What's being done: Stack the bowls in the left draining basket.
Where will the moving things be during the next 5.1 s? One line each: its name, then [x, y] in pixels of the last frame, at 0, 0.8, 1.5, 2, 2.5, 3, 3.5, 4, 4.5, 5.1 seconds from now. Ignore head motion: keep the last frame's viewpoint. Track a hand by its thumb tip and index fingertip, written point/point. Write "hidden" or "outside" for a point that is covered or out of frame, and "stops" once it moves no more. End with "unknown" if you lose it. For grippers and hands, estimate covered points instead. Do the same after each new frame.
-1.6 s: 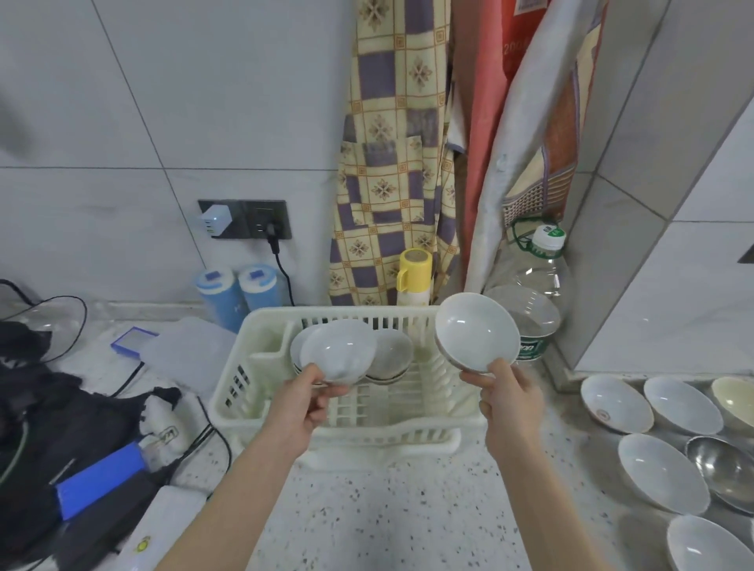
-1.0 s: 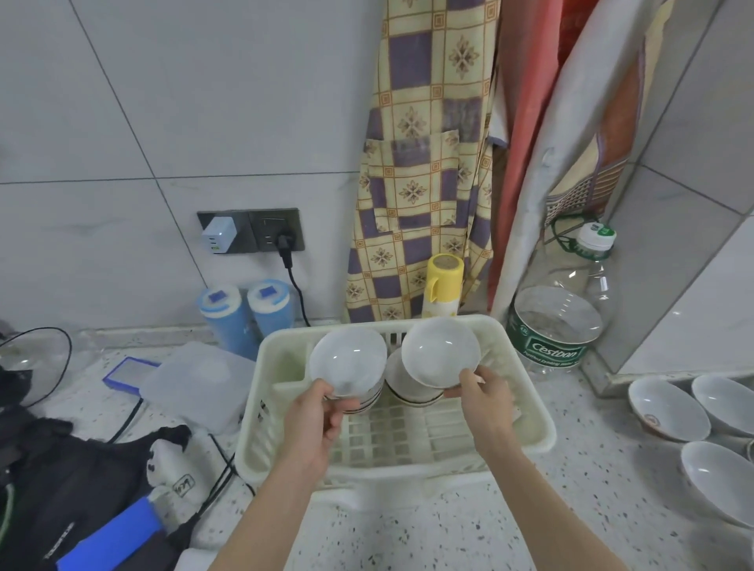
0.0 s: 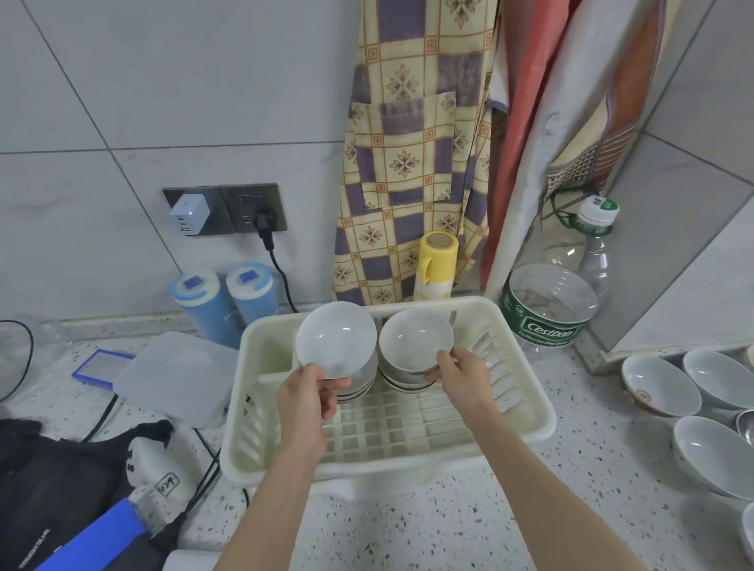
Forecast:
white ceramic bowl: [337, 339] [334, 343] [397, 338] [414, 339] [418, 343] [414, 350] stops
white ceramic bowl: [416, 340] [412, 353] [431, 365] hidden hidden hidden hidden hidden hidden hidden
left hand: [321, 373]/[330, 365] [322, 378]/[330, 372] [371, 363]/[379, 355] [395, 353]/[394, 360] [401, 367]/[394, 386] [398, 369]/[398, 378] [399, 370]/[399, 377] [405, 398]/[404, 400] [529, 412]/[541, 414] outside
right hand: [441, 355]/[431, 356] [439, 365]/[440, 345] [443, 339]/[443, 330] [442, 357]/[443, 332] [447, 353]/[444, 332] [443, 354]/[444, 337] [440, 355]/[442, 335] [466, 345]/[466, 332] [623, 386]/[609, 372] outside

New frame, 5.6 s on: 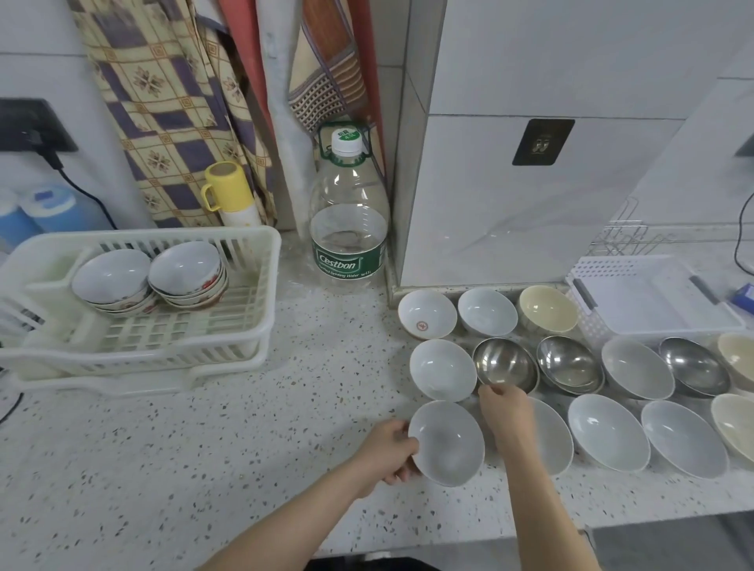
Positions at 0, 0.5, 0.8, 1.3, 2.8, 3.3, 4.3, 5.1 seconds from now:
white ceramic bowl: [447, 441] [387, 399] [368, 388] [281, 329] [70, 269] [58, 267] [67, 273] [75, 276]
white ceramic bowl: [443, 370] [443, 370] [443, 370] [403, 332] [116, 315] [131, 326] [154, 333] [159, 332]
left hand: [411, 449]/[423, 436] [356, 420]/[365, 410] [336, 412]/[345, 403] [234, 358]/[252, 351] [4, 290]/[7, 278] outside outside/[13, 282] [10, 297]/[16, 289]
right hand: [488, 397]/[489, 406] [455, 396]/[452, 398] [453, 398]/[447, 396] [414, 362]/[406, 360] [147, 308]/[133, 321] [163, 317]/[152, 336] [160, 333]/[187, 342] [172, 351]/[193, 331]

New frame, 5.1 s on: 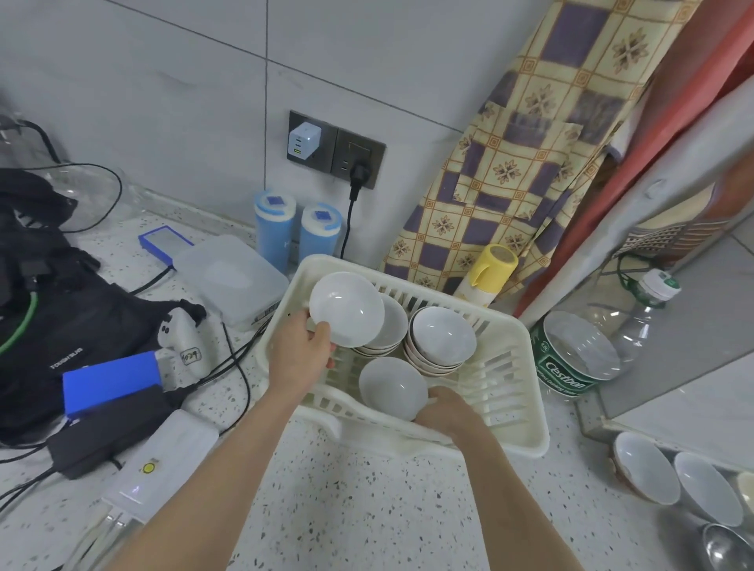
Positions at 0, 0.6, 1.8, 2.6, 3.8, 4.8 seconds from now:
white ceramic bowl: [346, 308] [369, 328] [401, 365] [399, 381] [394, 385] [394, 385]
left hand: [321, 324]/[325, 317] [332, 336]/[346, 334] [384, 355]/[379, 357] [378, 358]/[381, 354] [370, 382]/[359, 363] [366, 386]/[357, 388]
right hand: [414, 419]/[419, 398] [402, 419]/[418, 395] [428, 393]/[416, 392] [434, 393]/[428, 405] [430, 405]/[421, 408] [425, 416]/[421, 412]

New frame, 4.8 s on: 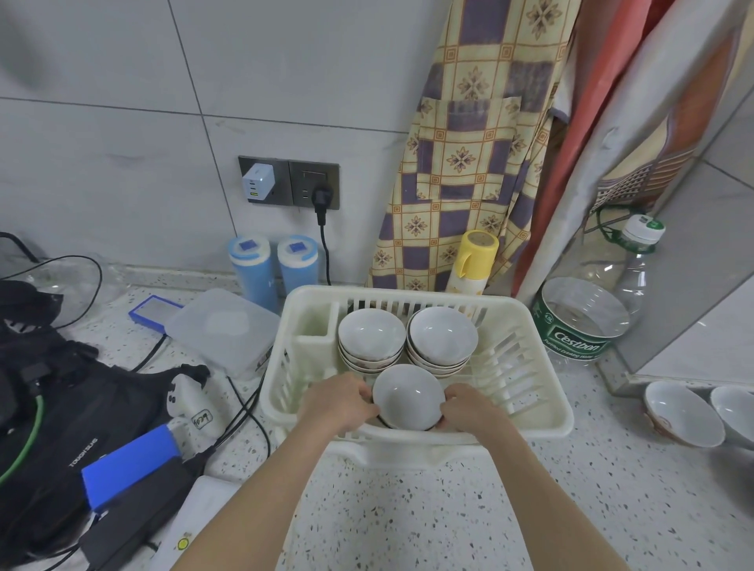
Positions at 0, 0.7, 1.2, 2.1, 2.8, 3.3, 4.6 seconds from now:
white bowl with red emblem: [683, 414] [683, 414] [683, 414] [683, 414] [683, 414] [686, 413] [651, 446]
left hand: [377, 406]/[370, 410] [372, 404]/[368, 400] [359, 371]/[355, 394] [663, 482]/[682, 489] [693, 481]/[691, 486] [671, 421]/[661, 427] [619, 465]/[620, 459]
right hand: [445, 420]/[440, 416] [439, 418]/[440, 418] [452, 373]/[451, 396] outside outside outside outside

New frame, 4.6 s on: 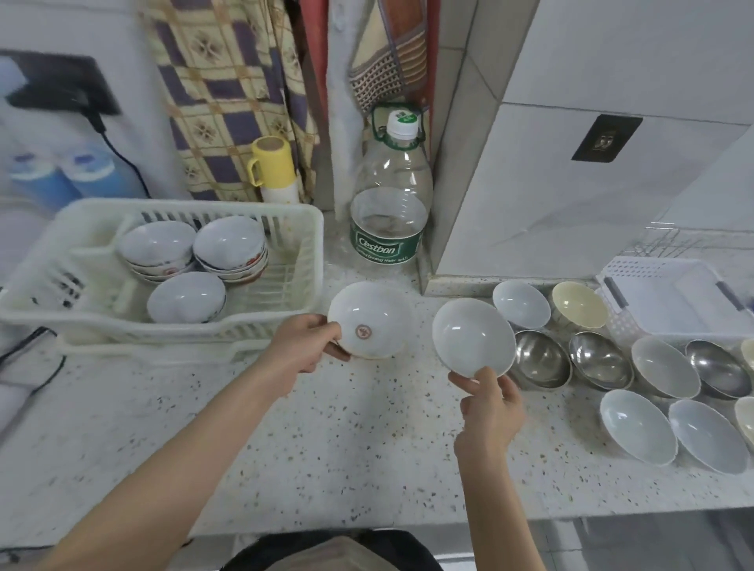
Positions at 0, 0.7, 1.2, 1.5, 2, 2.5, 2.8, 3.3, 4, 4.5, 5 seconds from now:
white ceramic bowl: [474, 338] [250, 267] [192, 270] [185, 283] [188, 294] [186, 298] [186, 298] [186, 310] hidden hidden hidden
white bowl with red emblem: [370, 319] [100, 262] [73, 231] [83, 226] [79, 229] [85, 236] [118, 251] [139, 267] [166, 287] [173, 290] [177, 290]
left hand: [333, 335]/[343, 332] [68, 296]/[78, 296] [47, 267]/[52, 255] [58, 264]/[61, 249] [61, 264]/[54, 245] [69, 264]/[58, 246] [83, 273]/[90, 261] [96, 283]/[109, 278] [132, 293]/[126, 304] [145, 294]/[139, 306] [132, 290]/[115, 309]
right hand: [478, 376]/[480, 365] [261, 288]/[260, 278] [214, 278]/[206, 291] [209, 280]/[210, 302] [216, 292]/[211, 312] [213, 296]/[208, 314] [215, 297]/[218, 314] [209, 273]/[225, 286] [193, 282]/[198, 274] [203, 288]/[209, 276] [214, 288]/[217, 309]

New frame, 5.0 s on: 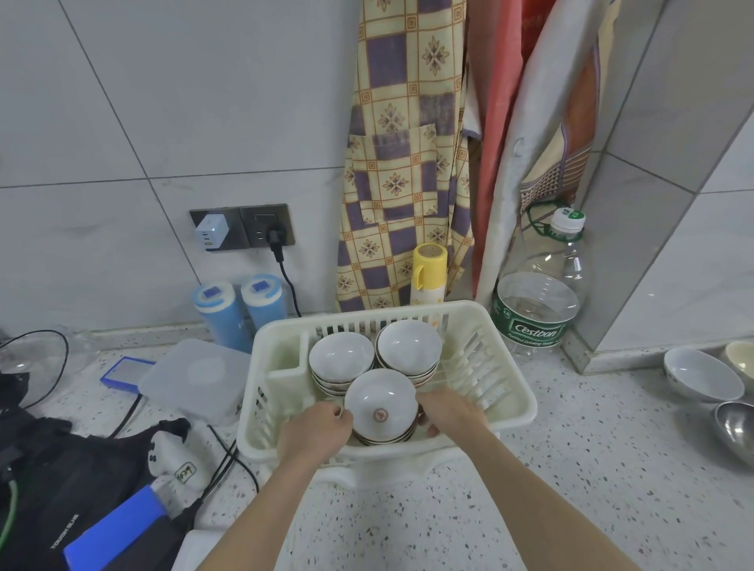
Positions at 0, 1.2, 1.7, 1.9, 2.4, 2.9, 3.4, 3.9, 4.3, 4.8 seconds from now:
white ceramic bowl: hidden hidden outside outside outside outside outside outside [713, 492] [530, 498]
white ceramic bowl: hidden hidden outside outside outside outside outside outside outside [643, 443]
left hand: [341, 409]/[333, 432] [331, 392]/[329, 382] [526, 448]/[544, 434] [622, 487]/[632, 474] outside outside outside outside [723, 543]/[708, 521] [531, 555]/[524, 535]
right hand: [419, 397]/[419, 419] [434, 387]/[422, 385] [617, 411]/[601, 407] [708, 461]/[690, 453] outside outside outside outside outside [692, 479]/[685, 484]

